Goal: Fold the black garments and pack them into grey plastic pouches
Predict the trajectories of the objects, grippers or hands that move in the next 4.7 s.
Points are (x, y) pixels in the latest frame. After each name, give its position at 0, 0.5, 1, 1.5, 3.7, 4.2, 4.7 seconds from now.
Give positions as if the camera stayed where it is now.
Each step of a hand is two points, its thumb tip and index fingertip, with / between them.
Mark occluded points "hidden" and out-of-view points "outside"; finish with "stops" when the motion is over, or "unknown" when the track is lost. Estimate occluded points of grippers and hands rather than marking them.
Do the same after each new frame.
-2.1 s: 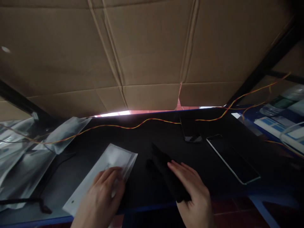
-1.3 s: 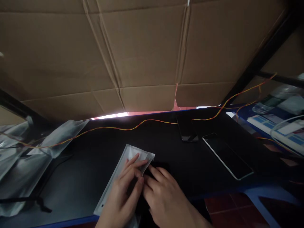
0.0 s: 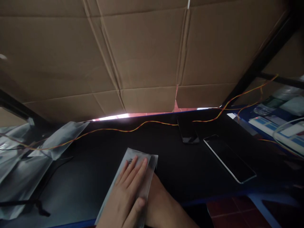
grey translucent plastic pouch: (131, 185) (129, 181) (129, 181) (133, 180) (142, 179) (111, 177) (73, 174)
left hand: (144, 201)/(146, 166) (144, 201)/(144, 163) (143, 192)/(141, 159) (136, 180)/(139, 157) (149, 204)/(143, 172) unknown
right hand: (132, 198)/(119, 180) (137, 195)/(139, 201) (145, 178)/(140, 158) (154, 175)/(148, 161) (171, 170)/(167, 165) (165, 175)/(163, 154) (167, 171)/(163, 155)

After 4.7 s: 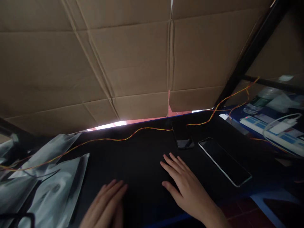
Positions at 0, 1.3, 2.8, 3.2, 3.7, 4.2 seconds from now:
grey translucent plastic pouch: (59, 193) (59, 193) (124, 191) (145, 202) (139, 206) (137, 207)
right hand: (163, 180)/(159, 163) (160, 183)/(159, 161) (162, 182)/(159, 163) (169, 174)/(162, 159) (157, 169)/(159, 180) (168, 198)/(159, 194)

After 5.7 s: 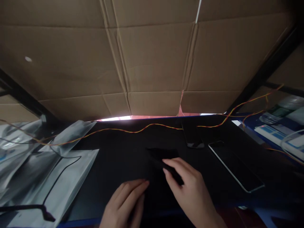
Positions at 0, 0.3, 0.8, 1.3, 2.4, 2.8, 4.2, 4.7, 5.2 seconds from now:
black garment: (161, 177) (169, 171) (163, 171) (157, 179) (159, 176) (156, 179) (153, 171) (154, 172) (152, 167)
right hand: (167, 169)/(160, 163) (192, 162)/(191, 150) (198, 159)/(196, 151) (189, 166)/(183, 167) (188, 216)/(188, 223) (174, 193)/(169, 159) (180, 143)/(176, 143) (186, 185)/(179, 173) (179, 168)/(176, 166)

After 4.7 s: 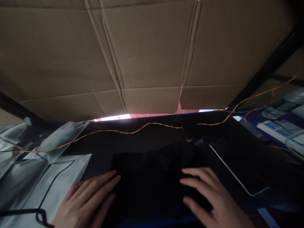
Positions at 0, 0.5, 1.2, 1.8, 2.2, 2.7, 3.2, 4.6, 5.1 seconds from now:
grey translucent plastic pouch: (58, 187) (58, 187) (58, 187) (58, 187) (58, 187) (58, 187) (58, 187) (87, 194) (121, 191)
black garment: (152, 181) (149, 175) (157, 172) (150, 173) (157, 172) (161, 176) (150, 174) (152, 196) (156, 209)
left hand: (110, 200)/(121, 178) (105, 193)/(118, 183) (137, 186)/(142, 165) (138, 187)/(145, 170) (138, 189)/(146, 171) (139, 197)/(147, 176) (139, 189)/(144, 178) (100, 212)/(112, 194) (140, 200)/(150, 181)
right hand: (187, 194)/(179, 181) (179, 175)/(176, 171) (197, 164)/(202, 164) (164, 177)/(153, 171) (177, 172)/(177, 158) (183, 166)/(183, 162) (166, 179)/(157, 170) outside/(144, 191) (174, 217)/(161, 189)

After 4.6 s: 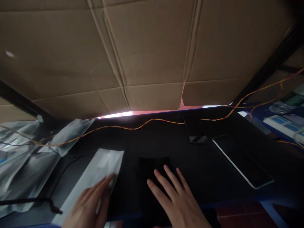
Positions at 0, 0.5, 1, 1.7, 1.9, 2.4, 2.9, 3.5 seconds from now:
grey translucent plastic pouch: (94, 184) (125, 183) (129, 184) (138, 184) (138, 179) (141, 193) (141, 186) (141, 184)
black garment: (154, 187) (158, 196) (154, 199) hidden hidden hidden hidden hidden
left hand: (107, 199)/(117, 184) (143, 189)/(152, 172) (138, 190)/(146, 169) (145, 221)/(152, 173) (140, 213)/(150, 173) (144, 196)/(152, 164) (147, 218)/(149, 164) outside/(149, 160)
right hand: (148, 227)/(147, 182) (175, 204)/(162, 178) (149, 219)/(138, 192) (139, 208)/(133, 195) (133, 192)/(128, 172) (135, 203)/(127, 186) (143, 216)/(137, 195) (157, 190)/(148, 179)

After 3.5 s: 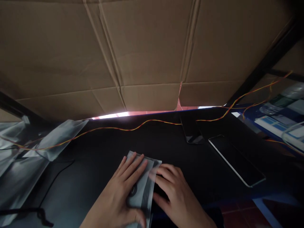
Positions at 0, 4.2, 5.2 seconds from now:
grey translucent plastic pouch: (139, 190) (68, 167) (68, 167)
right hand: (155, 193)/(146, 183) (170, 168)/(164, 157) (165, 172)/(158, 152)

